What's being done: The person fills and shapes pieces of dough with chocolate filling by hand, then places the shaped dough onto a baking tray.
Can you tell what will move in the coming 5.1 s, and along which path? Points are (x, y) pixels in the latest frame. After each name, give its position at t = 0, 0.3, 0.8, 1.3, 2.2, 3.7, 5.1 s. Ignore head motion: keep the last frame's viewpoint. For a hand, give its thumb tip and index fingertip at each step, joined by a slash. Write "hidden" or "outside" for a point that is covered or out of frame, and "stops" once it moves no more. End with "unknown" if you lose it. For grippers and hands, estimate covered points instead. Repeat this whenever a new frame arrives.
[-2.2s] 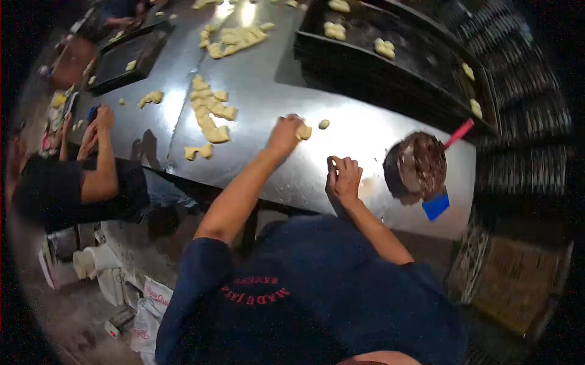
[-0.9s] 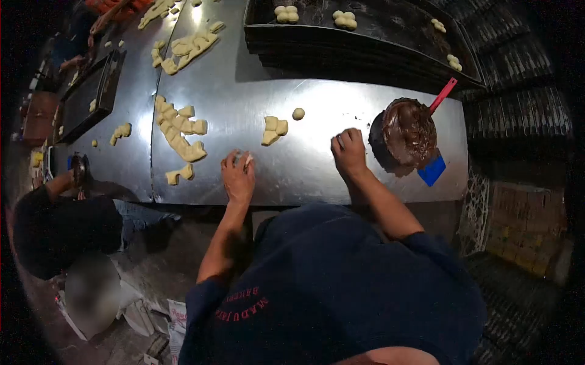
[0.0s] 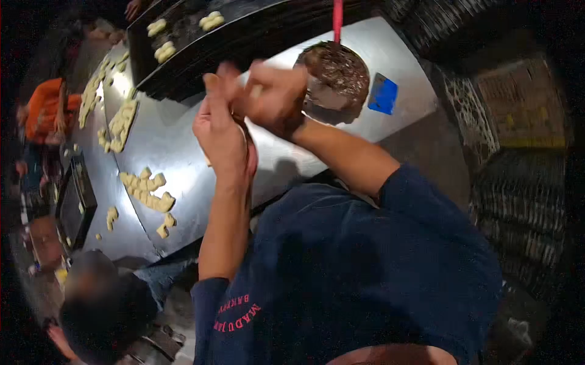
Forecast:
pale dough piece: (257, 90) (313, 91) (282, 113) (237, 111) hidden hidden hidden
pale dough piece: (215, 143) (215, 143) (215, 143) (214, 153) (212, 172) (215, 132) (226, 114)
left hand: (198, 89)/(235, 103) (272, 102)/(297, 108) (258, 89)/(282, 97) (221, 115)/(224, 104) (216, 174)/(210, 168) (207, 148)/(205, 146) (219, 115)/(221, 108)
right hand: (223, 89)/(251, 103) (314, 103)/(311, 100) (289, 105)/(285, 109) (236, 116)/(234, 101) (261, 126)/(257, 120) (193, 130)/(199, 128) (237, 127)/(232, 106)

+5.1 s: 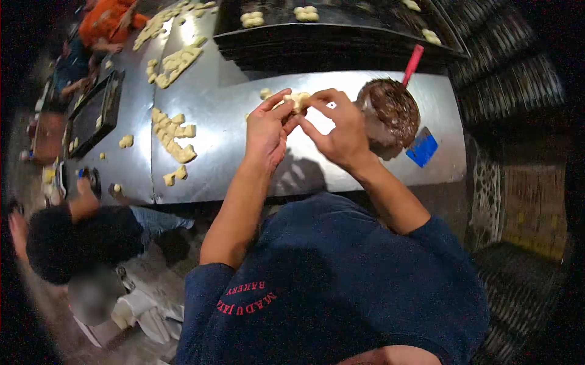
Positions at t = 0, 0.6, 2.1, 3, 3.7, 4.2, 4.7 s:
pale dough piece: (298, 101) hidden (275, 109) stops
pale dough piece: (249, 121) (249, 121) (223, 161) hidden (360, 131) (310, 91) (301, 140)
left hand: (289, 99)/(292, 94) (287, 141)/(290, 139) (230, 165)/(226, 154) (320, 89)/(330, 120) (352, 100)/(358, 118) (303, 90)/(307, 83) (279, 140)/(281, 129)
right hand: (302, 117)/(307, 97) (312, 136)/(306, 124) (267, 104)/(272, 99) (335, 121)/(335, 130) (385, 125)/(372, 126) (317, 104)/(326, 89) (301, 128)/(295, 116)

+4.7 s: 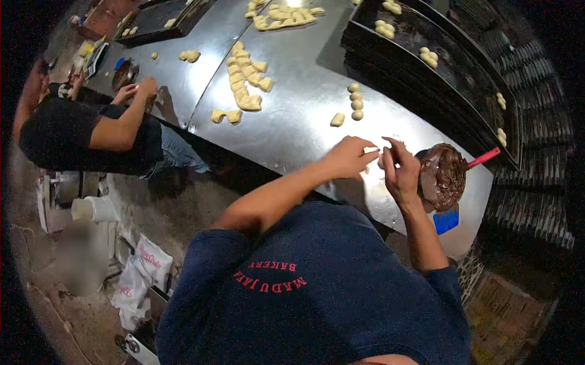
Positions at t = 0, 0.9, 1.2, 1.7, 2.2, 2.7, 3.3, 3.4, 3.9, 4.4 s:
pale dough piece: (382, 162) hidden hidden (352, 80) stops
pale dough piece: (254, 102) (333, 152) (309, 134) (309, 131) (446, 137) (433, 177) (409, 149) (404, 139) (372, 131) hidden
left hand: (360, 149)/(365, 139) (334, 156)/(336, 144) (311, 136)/(310, 124) (312, 137)/(315, 128) (416, 120)/(418, 123) (411, 153)/(414, 172) (411, 134)/(413, 143) (406, 132)/(408, 132) (378, 126)/(382, 118) (344, 144)/(352, 136)
right hand: (390, 153)/(391, 140) (371, 161)/(373, 157) (374, 163)/(377, 161) (349, 78)/(352, 72) (450, 115)/(439, 137) (426, 185)/(430, 184) (427, 154)/(429, 153) (414, 155)/(422, 148) (398, 147)/(402, 133) (358, 151)/(359, 148)

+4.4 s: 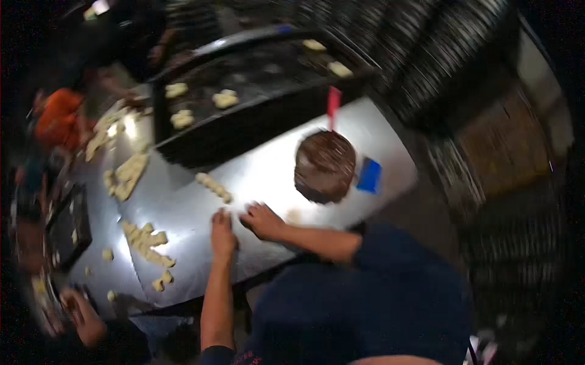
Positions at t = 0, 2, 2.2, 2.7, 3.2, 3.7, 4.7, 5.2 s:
pale dough piece: (222, 212) hidden (280, 217) (340, 196) (345, 199) (370, 164) (338, 195) hidden
pale dough piece: (160, 238) (160, 238) (160, 238) (160, 238) (160, 238) (160, 238) (160, 238) (157, 226)
left hand: (241, 225)/(241, 214) (232, 170)/(248, 178) (258, 180)/(275, 191) (292, 177)/(304, 188) (303, 167)/(309, 173) (369, 160)/(368, 159) (334, 185)/(334, 167) (168, 222)/(160, 216)
right hand: (252, 220)/(251, 218) (244, 163)/(258, 176) (280, 195)/(282, 207) (343, 204)/(340, 196) (354, 202)/(347, 197) (375, 178)/(380, 170) (351, 183)/(352, 167) (275, 202)/(271, 200)

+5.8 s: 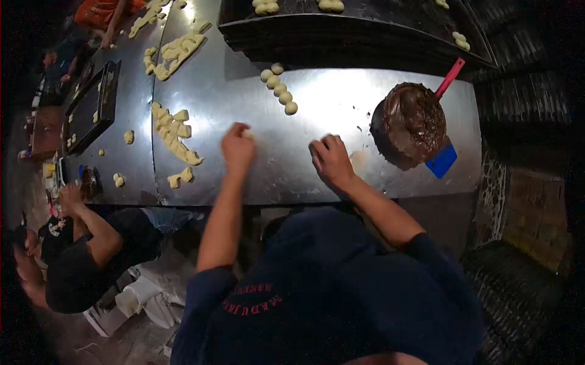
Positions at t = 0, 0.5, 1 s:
left hand: (240, 136)/(239, 130) (261, 155)/(258, 142) (292, 121)/(294, 121)
right hand: (322, 153)/(321, 145) (292, 86)/(296, 77) (307, 98)/(308, 99)

